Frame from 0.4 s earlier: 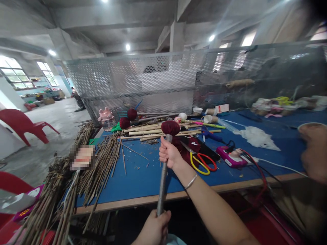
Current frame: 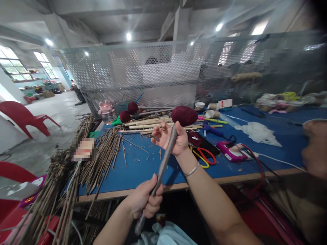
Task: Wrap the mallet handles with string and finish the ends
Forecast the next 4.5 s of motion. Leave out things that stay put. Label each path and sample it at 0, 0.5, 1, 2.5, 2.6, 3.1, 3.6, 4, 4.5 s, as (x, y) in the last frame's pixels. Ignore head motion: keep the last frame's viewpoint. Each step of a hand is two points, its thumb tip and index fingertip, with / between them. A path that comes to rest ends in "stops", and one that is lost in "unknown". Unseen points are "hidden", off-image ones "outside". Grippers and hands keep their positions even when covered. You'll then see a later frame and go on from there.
gray-handled mallet with maroon yarn head: (162, 167) (162, 171) (159, 171) (160, 173) (157, 170) (160, 176) (156, 175) (156, 176) (162, 167)
left hand: (156, 171)/(158, 191) (157, 178)/(159, 195) (156, 169)/(157, 189) (160, 177)/(158, 189) (160, 175)/(158, 180) (157, 178)/(160, 194) (158, 177)/(155, 189) (156, 181)/(154, 191) (156, 176)/(161, 188)
right hand: (175, 118)/(166, 128) (165, 127)/(169, 137) (168, 128)/(166, 140) (165, 127)/(168, 138) (164, 128)/(166, 138) (173, 135)/(171, 144) (159, 136)/(166, 146) (168, 130)/(171, 138) (181, 124)/(176, 137)

